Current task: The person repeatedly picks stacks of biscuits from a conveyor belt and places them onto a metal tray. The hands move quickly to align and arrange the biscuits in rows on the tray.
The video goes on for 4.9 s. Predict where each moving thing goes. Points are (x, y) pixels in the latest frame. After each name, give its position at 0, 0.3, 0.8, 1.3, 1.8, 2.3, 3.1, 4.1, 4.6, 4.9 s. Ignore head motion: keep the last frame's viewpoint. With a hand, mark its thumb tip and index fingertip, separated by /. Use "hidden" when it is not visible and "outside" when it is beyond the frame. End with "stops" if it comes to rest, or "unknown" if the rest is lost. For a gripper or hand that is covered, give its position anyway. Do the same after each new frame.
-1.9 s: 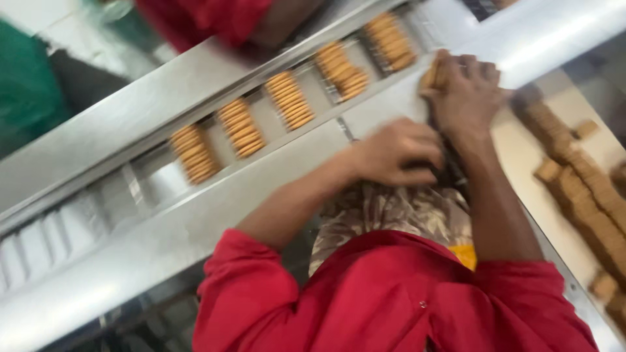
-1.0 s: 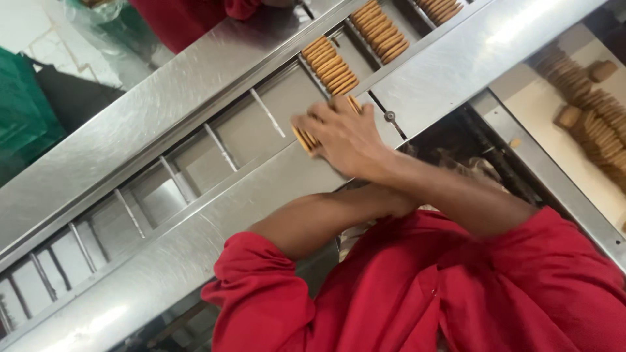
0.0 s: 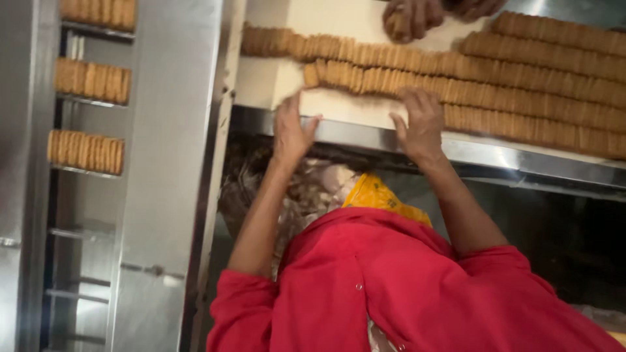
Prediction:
stack of biscuits: (337, 76) (326, 96) (331, 97) (211, 125) (69, 195) (46, 145) hidden hidden hidden hidden
stack of biscuits: (386, 83) (381, 97) (376, 92) (263, 101) (70, 133) (51, 72) hidden hidden hidden hidden
stack of biscuits: hidden hidden hidden hidden hidden (414, 119) (388, 129) outside outside outside
stack of biscuits: hidden hidden hidden hidden hidden (467, 133) (439, 131) (173, 178) outside outside
left hand: (325, 123)/(309, 93) (334, 121)/(323, 83) (358, 116)/(347, 81) (263, 133)/(240, 101) (123, 204)/(103, 168) (312, 179)/(317, 153) (369, 153)/(372, 120) (12, 334)/outside (39, 319)/(20, 293) (32, 264)/(22, 250)
right hand: (391, 118)/(398, 91) (395, 119)/(409, 73) (376, 110)/(368, 79) (281, 121)/(255, 87) (84, 136)/(49, 102) (330, 156)/(327, 133) (448, 148)/(438, 119) (216, 181)/(187, 153) (64, 270)/outside (38, 190)/outside

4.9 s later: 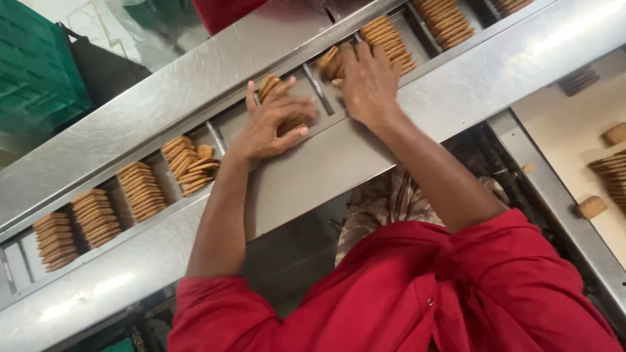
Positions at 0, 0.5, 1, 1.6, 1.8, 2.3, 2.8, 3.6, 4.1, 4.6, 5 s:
stack of biscuits: (284, 106) (343, 73) (343, 73) hidden hidden hidden hidden hidden hidden hidden hidden
stack of biscuits: (347, 66) (399, 38) (399, 38) hidden hidden hidden hidden hidden hidden hidden hidden
single biscuit: (204, 153) (258, 119) (292, 98) (441, 63) (508, 47) hidden hidden hidden hidden hidden hidden
stack of biscuits: hidden hidden hidden hidden (623, 170) (589, 179) (588, 195) (561, 159) (316, 89) (353, 86) (371, 39)
stack of biscuits: hidden hidden hidden hidden outside outside outside (613, 195) (425, 102) (403, 53) outside
single biscuit: (591, 207) (591, 207) (591, 207) (591, 207) (591, 207) (591, 207) (591, 207) (591, 207) (591, 207) (591, 207) (502, 176)
left hand: (300, 128)/(302, 114) (265, 119)/(264, 112) (303, 106)/(306, 84) (377, 42)/(369, 40) (480, 36)/(477, 35) (533, 195)/(565, 166) (532, 208)/(570, 181) (572, 205)/(600, 164) (354, 119)/(352, 75) (371, 114)/(398, 85) (497, 183)/(507, 166)
right hand: (339, 84)/(346, 46) (367, 103)/(359, 71) (324, 101)/(311, 91) (476, 179)/(474, 169) (507, 226)/(509, 218) (591, 244)/outside (590, 250)/outside (568, 196)/(602, 178) (395, 129)/(407, 82) (423, 103)/(435, 70) (505, 256)/(517, 245)

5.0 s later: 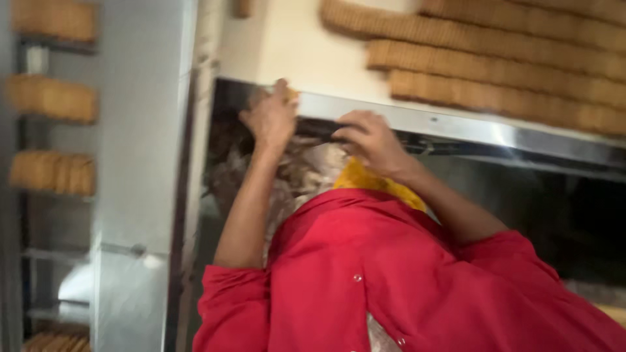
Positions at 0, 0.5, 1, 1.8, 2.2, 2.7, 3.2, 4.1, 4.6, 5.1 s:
stack of biscuits: (421, 87) (410, 94) (376, 117) (34, 238) (95, 256) (53, 232) (53, 232) hidden hidden hidden
stack of biscuits: (479, 97) (469, 99) (421, 123) (187, 127) (99, 134) (53, 85) (53, 85) hidden hidden hidden
stack of biscuits: hidden hidden hidden hidden hidden (330, 80) (346, 83) (234, 143) (42, 287) (16, 240)
stack of biscuits: hidden hidden hidden hidden hidden (388, 90) (398, 83) (276, 151) (25, 230) (23, 172)
left hand: (296, 100)/(289, 83) (367, 112)/(385, 84) (390, 144)/(394, 105) (83, 245)/(16, 228) (104, 280)/(90, 257) (207, 261)/(189, 232) (354, 113)/(351, 70) (295, 149)/(263, 112) (104, 288)/(82, 256) (149, 280)/(106, 261)
right hand: (345, 149)/(342, 136) (476, 123)/(497, 84) (420, 145)/(421, 111) (172, 186)/(130, 158) (67, 161)/(21, 129) (311, 151)/(301, 129) (411, 103)/(416, 64) (298, 151)/(281, 117) (81, 229)/(26, 208) (208, 185)/(171, 161)

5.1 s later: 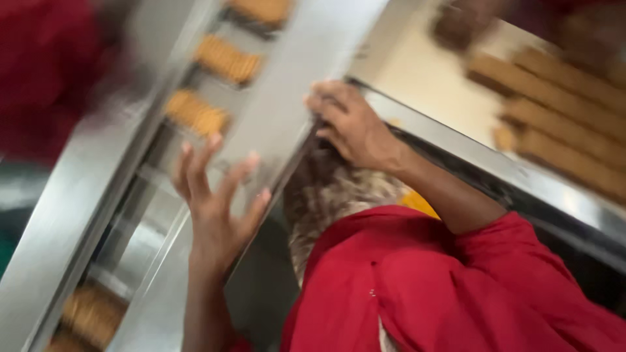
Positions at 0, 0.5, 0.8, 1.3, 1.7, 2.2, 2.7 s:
stack of biscuits: hidden (501, 157) (512, 165) (488, 154) (451, 132) (38, 288) (99, 240)
stack of biscuits: hidden (553, 175) (565, 188) (530, 168) (500, 150) (271, 177) (124, 171)
left hand: (268, 188)/(253, 155) (451, 180)/(449, 150) (472, 175)/(497, 151) (504, 182)/(511, 150) (481, 171)/(486, 126) (121, 267)/(75, 242) (146, 240)/(137, 220)
right hand: (321, 132)/(308, 99) (538, 191)/(560, 170) (574, 205)/(603, 181) (512, 186)/(526, 158) (485, 167)/(502, 141) (272, 213)/(239, 187) (139, 180)/(113, 141)

